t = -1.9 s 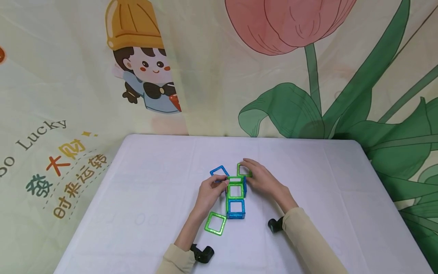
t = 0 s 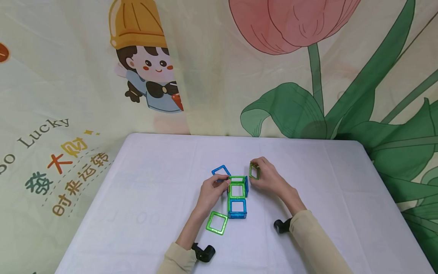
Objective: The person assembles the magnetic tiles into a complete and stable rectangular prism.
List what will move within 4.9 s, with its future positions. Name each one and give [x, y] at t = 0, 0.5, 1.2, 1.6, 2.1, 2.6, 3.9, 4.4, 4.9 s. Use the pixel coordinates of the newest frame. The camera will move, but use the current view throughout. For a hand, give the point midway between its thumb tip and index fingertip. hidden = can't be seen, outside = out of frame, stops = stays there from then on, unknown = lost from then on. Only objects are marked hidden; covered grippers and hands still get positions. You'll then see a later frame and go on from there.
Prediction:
green and red square magnetic tile: [254, 171] [258, 175] [259, 180] [259, 185] [259, 192] [256, 198] [249, 203] stops
right hand: [239, 170] [244, 174] [247, 179] [247, 184] [246, 191] [244, 198] [237, 202] stops

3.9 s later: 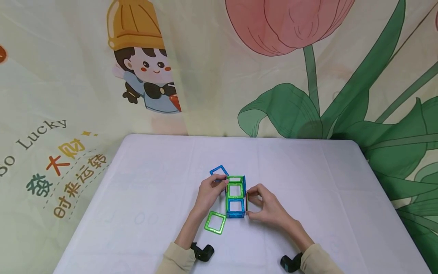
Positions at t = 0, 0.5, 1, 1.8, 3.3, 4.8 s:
green and red square magnetic tile: [247, 202] [246, 202] [246, 202] [246, 202] [249, 189] [247, 184]
right hand: [235, 201] [235, 200] [234, 200] [231, 199] [244, 191] [244, 183]

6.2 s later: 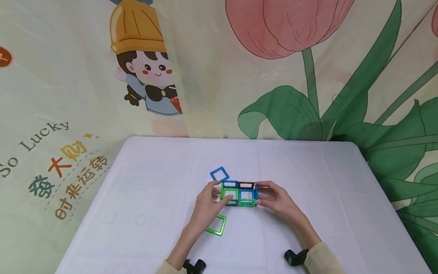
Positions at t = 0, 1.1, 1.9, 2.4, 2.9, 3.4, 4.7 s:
green square magnetic tile: [216, 225] [217, 225] [219, 224] [220, 224] [224, 224] [228, 219] [236, 195]
left hand: [215, 188] [213, 220] [210, 222] [211, 223] [218, 223] [223, 219] [231, 195]

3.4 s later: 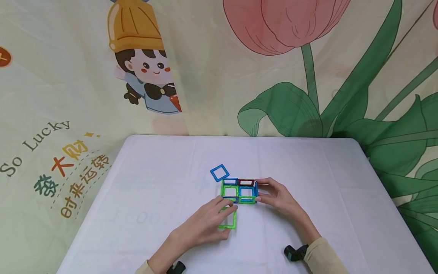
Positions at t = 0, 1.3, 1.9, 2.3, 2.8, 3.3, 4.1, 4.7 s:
green square magnetic tile: [228, 217] [236, 193] [242, 190] [244, 189] stops
left hand: [223, 217] [231, 193] [236, 190] [238, 189] [241, 187] stops

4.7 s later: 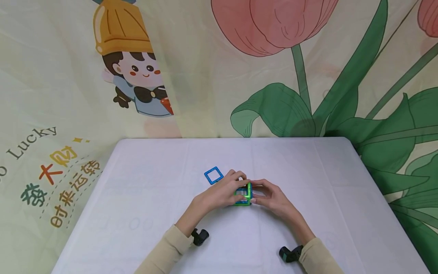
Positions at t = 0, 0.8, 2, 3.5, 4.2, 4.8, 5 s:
left hand: [236, 189] [236, 188] [224, 178] [203, 171] [204, 173] [200, 175] [198, 174]

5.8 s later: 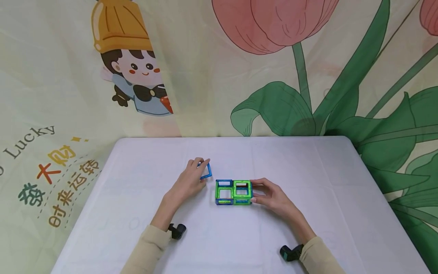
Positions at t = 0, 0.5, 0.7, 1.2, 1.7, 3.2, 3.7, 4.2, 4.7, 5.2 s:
blue square magnetic tile: [204, 170] [206, 172] [208, 173] [213, 177] [218, 180] [225, 188] stops
left hand: [196, 169] [198, 170] [200, 171] [206, 176] [211, 179] [218, 187] stops

